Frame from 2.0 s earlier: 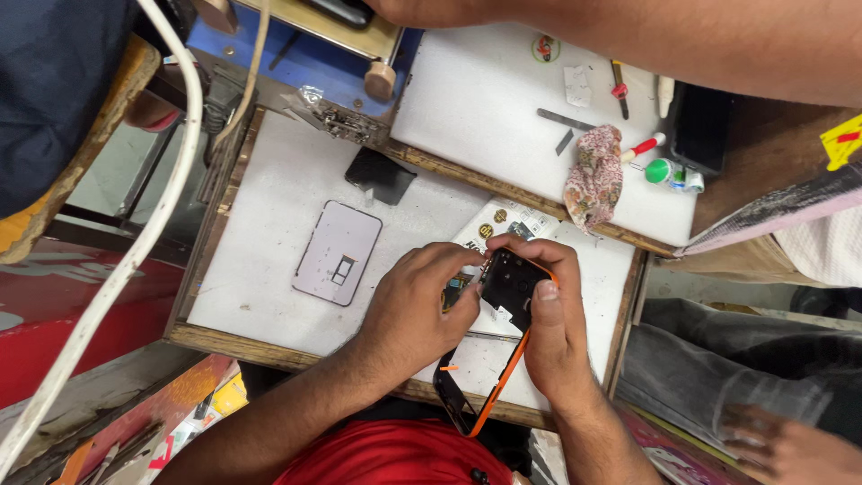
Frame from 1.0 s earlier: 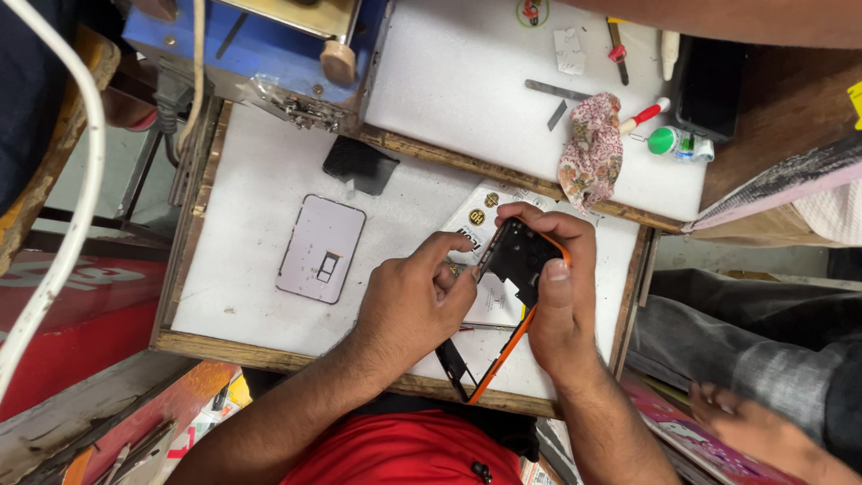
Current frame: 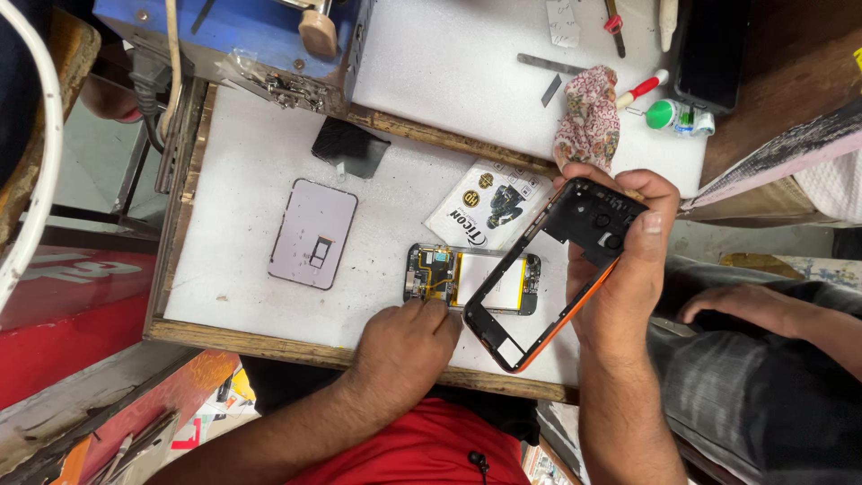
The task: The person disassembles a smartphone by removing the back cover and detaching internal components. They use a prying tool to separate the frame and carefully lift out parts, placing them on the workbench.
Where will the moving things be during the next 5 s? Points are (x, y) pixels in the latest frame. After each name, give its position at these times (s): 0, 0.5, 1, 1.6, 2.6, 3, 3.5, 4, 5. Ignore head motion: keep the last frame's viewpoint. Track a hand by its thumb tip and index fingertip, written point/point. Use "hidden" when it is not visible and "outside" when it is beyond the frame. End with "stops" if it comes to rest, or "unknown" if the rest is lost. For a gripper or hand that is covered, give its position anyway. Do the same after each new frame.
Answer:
orange and black phone frame: (552, 273) (542, 261) (521, 246) (521, 252) (515, 256) (512, 255) (518, 255) stops
left hand: (441, 338)/(445, 323) (452, 342)/(452, 334) (460, 339)/(464, 318) (471, 346)/(482, 314) (461, 337)/(465, 316) (482, 333)/(484, 320) (481, 334)/(485, 319) (478, 351)/(490, 333) (486, 318)/(488, 300)
right hand: (657, 213)/(623, 192) (638, 210)/(611, 183) (609, 222)/(595, 191) (608, 231)/(594, 195) (609, 238)/(587, 199) (607, 238)/(585, 199) (611, 241)/(590, 199) (609, 239)/(589, 202) (592, 247)/(590, 207)

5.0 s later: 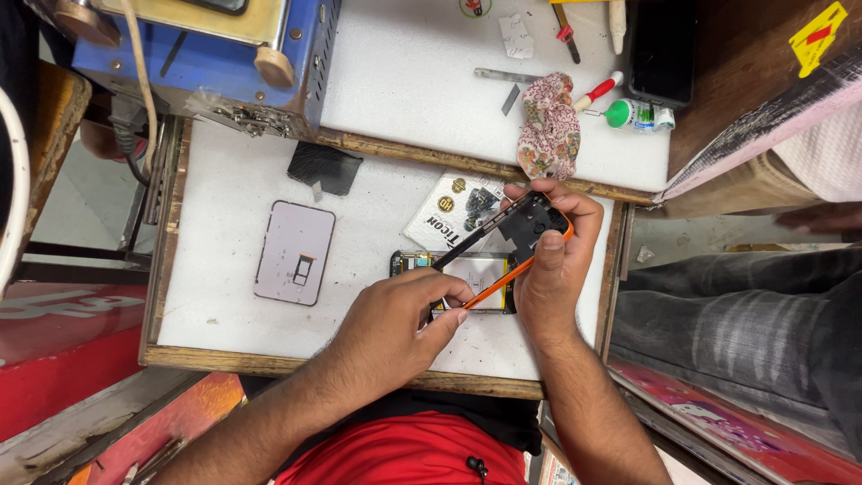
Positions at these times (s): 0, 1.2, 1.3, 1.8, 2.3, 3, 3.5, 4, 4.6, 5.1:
orange and black phone frame: (490, 259) (486, 262) (487, 262) (484, 264) (485, 264) (463, 226) (472, 220) stops
left hand: (463, 318)/(465, 301) (462, 316)/(451, 312) (462, 316)/(452, 312) (454, 319)/(447, 310) (450, 323)/(444, 315) (429, 280)/(432, 258) (429, 263)/(424, 248) (423, 268)/(430, 251) (430, 272)/(429, 263) (429, 268)/(433, 260)
right hand: (554, 240)/(556, 202) (545, 260)/(559, 219) (544, 266)/(559, 221) (545, 273)/(564, 226) (536, 290)/(563, 237) (520, 258)/(551, 176) (524, 259)/(563, 186) (529, 262)/(572, 191) (542, 231)/(561, 184) (545, 230)/(566, 186)

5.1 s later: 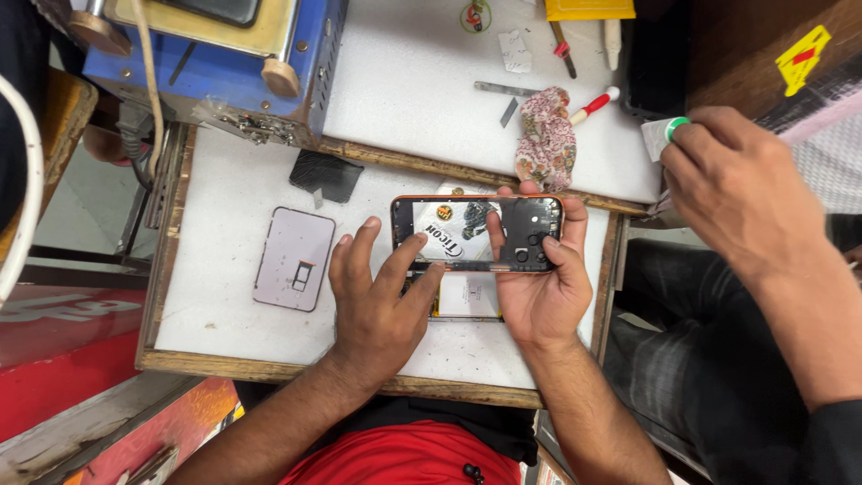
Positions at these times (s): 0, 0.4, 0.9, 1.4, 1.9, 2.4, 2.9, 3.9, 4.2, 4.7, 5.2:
orange and black phone frame: (477, 233) (475, 233) (480, 226) (483, 229) (477, 226) (477, 229) (479, 228) (475, 246) (499, 244) (498, 249) (473, 255)
left hand: (431, 276)/(435, 268) (435, 281)/(436, 268) (434, 273)/(441, 263) (441, 277)/(437, 262) (441, 271)/(434, 255) (437, 269)/(437, 265) (442, 274)/(431, 249) (470, 194)/(458, 165) (438, 201)/(444, 195) (439, 192)/(436, 182) (459, 230)/(460, 220)
right hand: (545, 240)/(565, 198) (545, 240)/(563, 197) (548, 232)/(564, 188) (553, 235)/(567, 191) (546, 235)/(565, 189) (547, 237)/(562, 193) (546, 222)/(553, 182) (541, 228)/(532, 191) (573, 221)/(561, 187) (572, 225)/(558, 187) (537, 232)/(526, 194)

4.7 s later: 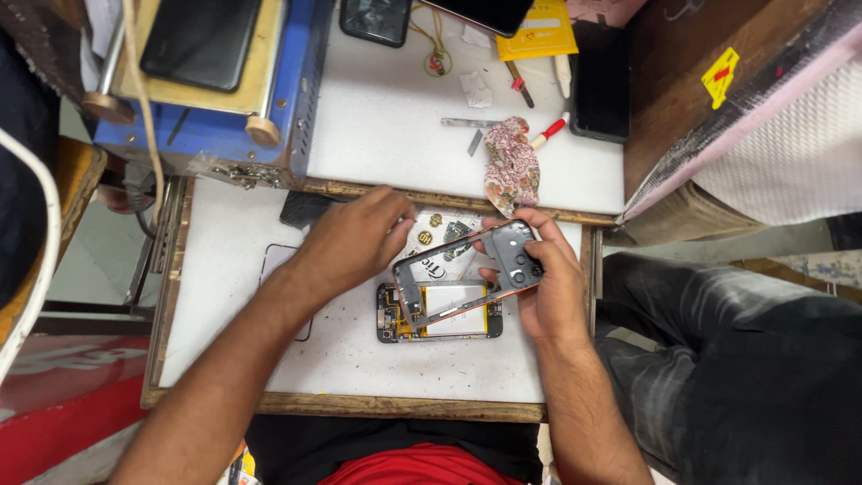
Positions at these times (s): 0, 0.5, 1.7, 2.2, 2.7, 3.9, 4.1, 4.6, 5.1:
orange and black phone frame: (467, 273) (445, 281) (442, 283) (443, 281) (454, 265) stops
left hand: (408, 226)/(405, 218) (430, 259)/(429, 250) (446, 257)/(437, 242) (441, 254)/(444, 240) (406, 341)/(394, 332) (413, 312)/(431, 296) (415, 312)/(431, 300) (415, 318)/(434, 307) (419, 317)/(435, 298)
right hand: (531, 245)/(515, 213) (501, 254)/(488, 221) (500, 255)/(485, 224) (503, 253)/(487, 222) (519, 248)/(508, 214) stops

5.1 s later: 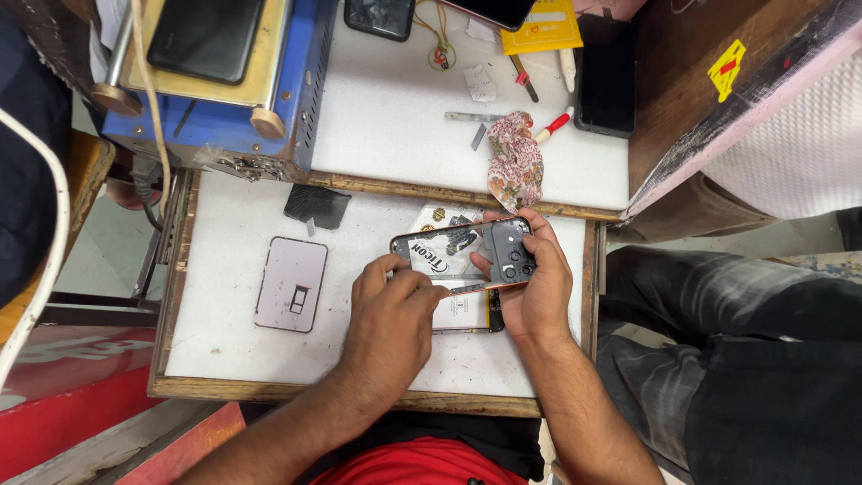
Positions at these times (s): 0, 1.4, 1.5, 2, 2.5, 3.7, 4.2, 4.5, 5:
orange and black phone frame: (463, 257) (464, 253) (463, 254) (460, 255) (461, 254) (461, 260) (454, 264) (444, 266) (432, 273)
left hand: (425, 309)/(441, 290) (423, 299)/(440, 280) (419, 299)/(445, 276) (419, 304)/(437, 284) (416, 303)/(434, 280) (430, 301)/(431, 286) (417, 320)/(412, 252) (398, 321)/(397, 261) (379, 323)/(383, 263)
right hand: (530, 239)/(518, 209) (532, 241)/(525, 210) (531, 241)/(524, 210) (529, 240)/(523, 212) (529, 242)/(524, 213) (528, 243)/(523, 215) (523, 246)/(518, 216) (510, 253)/(510, 214) (473, 250)/(475, 227)

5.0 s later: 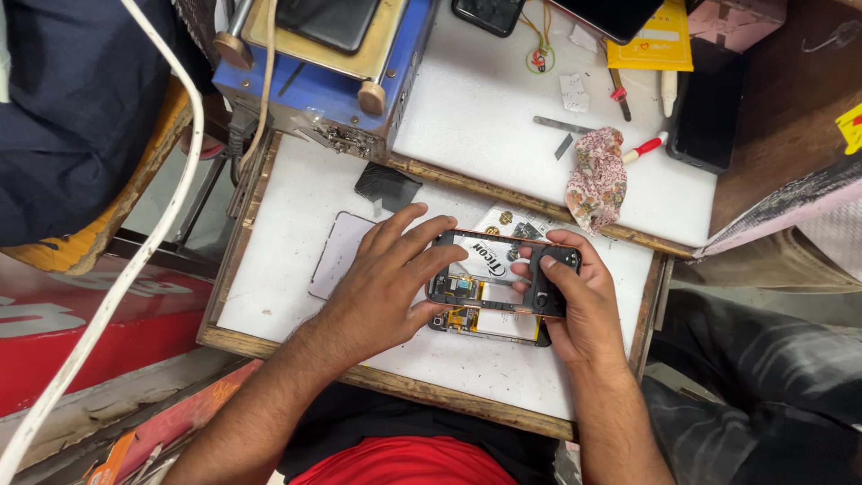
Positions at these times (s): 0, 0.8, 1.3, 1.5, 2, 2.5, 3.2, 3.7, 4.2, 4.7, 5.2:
orange and black phone frame: (502, 273) (518, 258) (531, 258) (518, 266) (511, 266) (516, 253) (520, 248) (523, 249) (522, 249) (530, 245) (528, 257)
left hand: (442, 312)/(461, 254) (326, 266)/(325, 247) (381, 213)/(378, 197) (383, 205)/(379, 188) (305, 123)/(302, 112) (487, 314)/(490, 323) (484, 326)/(482, 305) (472, 281)/(483, 273) (489, 280)/(486, 260) (485, 284)/(476, 248) (469, 277)/(479, 266)
right hand: (547, 259)/(549, 236) (562, 251)/(572, 224) (580, 253)/(590, 225) (568, 258)/(576, 230) (561, 257)/(566, 229) (570, 252)/(577, 226) (572, 249)/(579, 222) (574, 250)/(582, 223) (575, 250)/(580, 223) (584, 250)/(597, 224) (581, 268)/(600, 243)

